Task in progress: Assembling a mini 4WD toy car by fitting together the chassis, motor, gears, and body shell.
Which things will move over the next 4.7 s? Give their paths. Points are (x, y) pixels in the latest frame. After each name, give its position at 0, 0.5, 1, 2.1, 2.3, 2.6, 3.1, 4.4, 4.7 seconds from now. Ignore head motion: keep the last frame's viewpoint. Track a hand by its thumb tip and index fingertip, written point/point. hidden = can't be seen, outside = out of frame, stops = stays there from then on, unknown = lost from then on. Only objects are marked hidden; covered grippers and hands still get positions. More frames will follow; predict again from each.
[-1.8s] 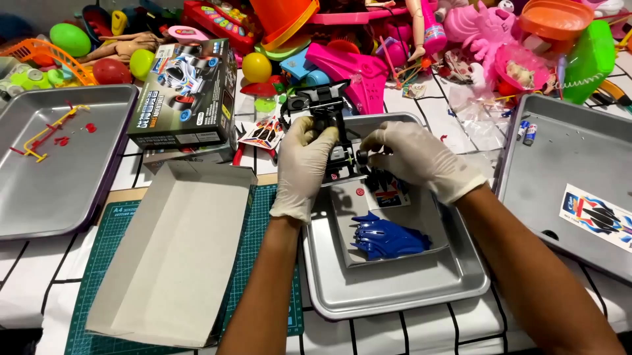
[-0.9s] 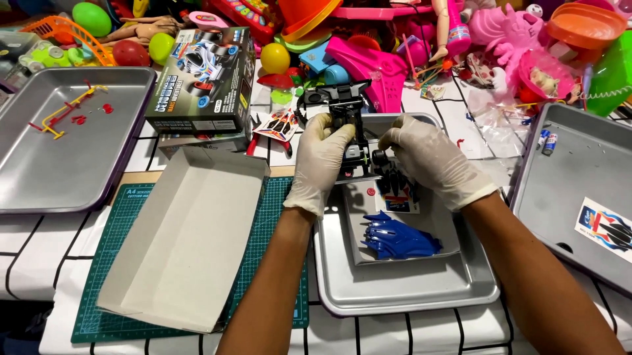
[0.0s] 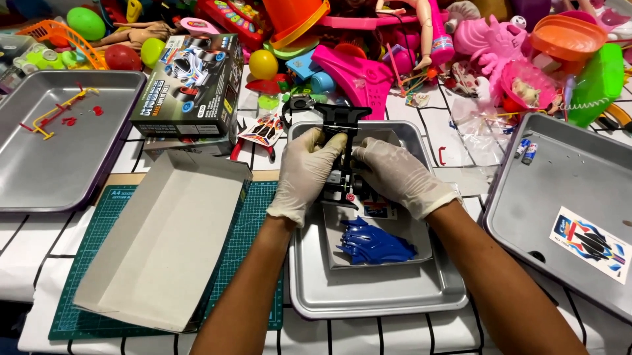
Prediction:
black toy car chassis: (342, 153) (333, 145) (308, 126) (336, 135) (342, 137) (346, 139) (338, 141) (337, 139) (335, 136)
small black plastic gear cover: hidden hidden hidden (393, 120) (388, 113) (370, 122) stops
left hand: (353, 138)/(345, 143) (341, 136)/(336, 137) (312, 134)/(305, 116) (326, 147)/(317, 123) (343, 159)/(335, 125) (351, 152)/(347, 127) (341, 137)/(334, 124) (340, 136)/(328, 116) (341, 133)/(329, 111)
right hand: (362, 171)/(357, 162) (366, 168)/(360, 159) (367, 166)/(361, 159) (372, 127)/(382, 117) (384, 123)/(383, 105) (372, 132)/(373, 103) (365, 136)/(364, 117) (363, 124)/(369, 103) (351, 131)/(355, 103)

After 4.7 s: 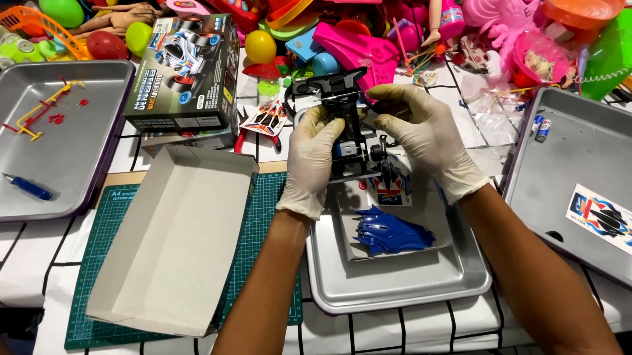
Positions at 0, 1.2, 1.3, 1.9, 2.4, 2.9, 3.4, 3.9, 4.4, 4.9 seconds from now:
black toy car chassis: (346, 123) (347, 125) (348, 125) (347, 128) (356, 135) (366, 141) (367, 143) (366, 144) (365, 146) (362, 151)
small black plastic gear cover: (380, 107) (374, 119) (373, 118) (384, 97) (368, 112) (367, 108) (365, 115) (365, 116) (363, 116) hidden
left hand: (353, 120)/(337, 96) (359, 123)/(343, 100) (360, 125)/(345, 100) (363, 121)/(354, 102) (361, 119)/(354, 101) (369, 128)/(364, 108) (365, 129)/(369, 108) (364, 126)/(368, 110) (359, 123)/(366, 116) (354, 119)/(360, 120)
right hand: (363, 118)/(367, 87) (371, 110)/(377, 95) (364, 113)/(371, 88) (384, 97)/(388, 79) (369, 123)/(369, 106) (373, 111)/(374, 97) (378, 116)/(374, 100) (377, 117)/(376, 104) (377, 121)/(373, 109) (368, 128)/(368, 111)

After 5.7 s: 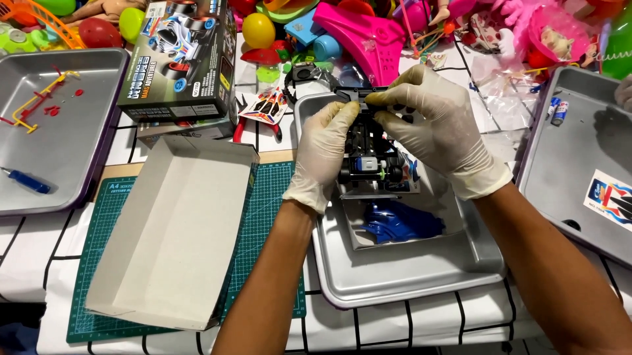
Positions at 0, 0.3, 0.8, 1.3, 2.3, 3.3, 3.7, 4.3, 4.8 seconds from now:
left hand: (356, 103)/(360, 120) (357, 103)/(366, 110) (358, 104)/(364, 120) (356, 104)/(352, 126) (352, 100)/(360, 109) (355, 109)/(359, 112) (358, 109)/(359, 106) (358, 95)/(368, 101) (359, 101)/(360, 100)
right hand: (376, 111)/(371, 95) (378, 109)/(372, 90) (374, 113)/(368, 99) (371, 113)/(366, 98) (371, 112)/(371, 92) (373, 117)/(376, 93) (377, 103)/(382, 108) (380, 98)/(389, 107) (378, 99)/(385, 100)

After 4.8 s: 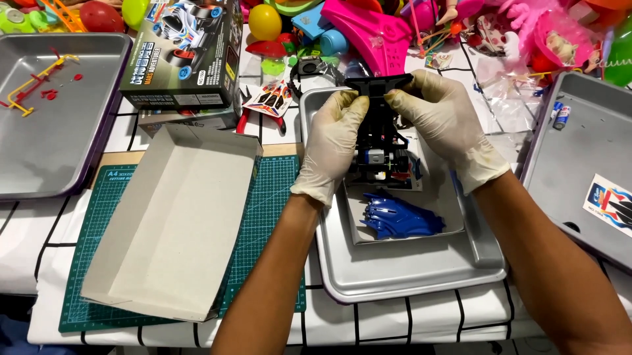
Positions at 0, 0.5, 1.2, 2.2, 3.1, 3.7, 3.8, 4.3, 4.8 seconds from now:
black toy car chassis: (378, 130) (379, 132) (372, 129) (372, 125) (365, 127) (361, 122) (362, 121) (336, 115) (315, 98)
left hand: (366, 97)/(366, 96) (375, 99)/(368, 99) (367, 96)/(359, 92) (363, 112)/(360, 101) (355, 110)/(349, 96) (347, 108)/(341, 94) (348, 107)/(342, 94) (324, 94)/(316, 86) (297, 89)/(290, 76)
right hand: (385, 95)/(392, 96) (375, 102)/(383, 104) (365, 125)/(368, 106) (372, 111)/(379, 107) (400, 87)/(397, 82) (397, 139)/(394, 127) (400, 135)/(397, 126) (388, 139)/(387, 131) (357, 152)/(348, 136)

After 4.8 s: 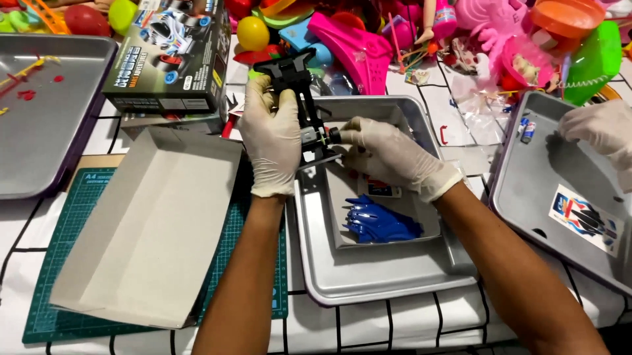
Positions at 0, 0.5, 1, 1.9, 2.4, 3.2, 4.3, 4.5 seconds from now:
black toy car chassis: (301, 106) (317, 113) (314, 112) (312, 112) (319, 118) (354, 133) (357, 134) (358, 136)
small black wheel: hidden hidden hidden (357, 148) (357, 148) (386, 109) (383, 114) (384, 115)
left hand: (283, 97)/(277, 84) (301, 99)/(296, 86) (299, 97)/(292, 85) (297, 95)/(293, 82) (306, 100)/(304, 86) (351, 114)/(343, 93) (348, 115)/(344, 97) (345, 118)/(343, 98)
right hand: (341, 160)/(332, 144) (350, 154)/(351, 142) (351, 159)/(346, 146) (396, 136)/(386, 133) (393, 135)/(388, 121) (382, 117)/(392, 91) (381, 110)/(388, 97) (382, 110)/(390, 99)

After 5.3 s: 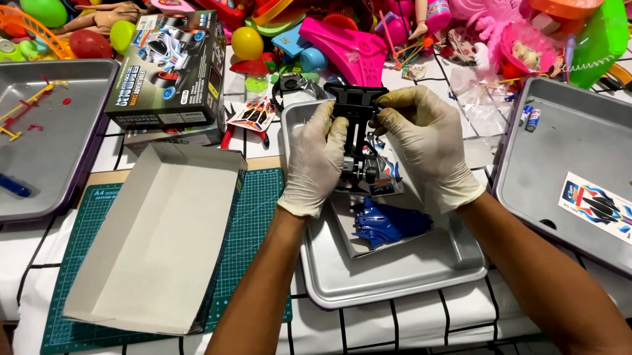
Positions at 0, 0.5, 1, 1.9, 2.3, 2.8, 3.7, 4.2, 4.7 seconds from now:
black toy car chassis: (354, 136) (323, 120) (303, 115) (289, 117) (290, 105) (294, 97) (301, 99) (310, 103) (329, 105)
blue car body shell: (391, 223) (391, 223) (391, 223) (386, 157) (380, 159) (385, 171) (383, 212) stops
small black wheel: (377, 116) (345, 89) (316, 78) (289, 79) (291, 70) hidden hidden hidden hidden
left hand: (341, 122)/(336, 99) (308, 110)/(304, 94) (297, 90)/(298, 88) (254, 88)/(261, 99) (267, 84)/(270, 75) (275, 106)/(269, 89) (293, 94)/(275, 75) (319, 106)/(296, 84) (341, 113)/(311, 84)
right hand: (372, 108)/(381, 100) (373, 137)/(367, 122) (370, 149)/(362, 151) (369, 157)/(374, 138) (375, 138)/(376, 125) (377, 140)/(371, 134) (380, 149)/(372, 134) (385, 121)/(380, 103) (393, 103)/(393, 79)

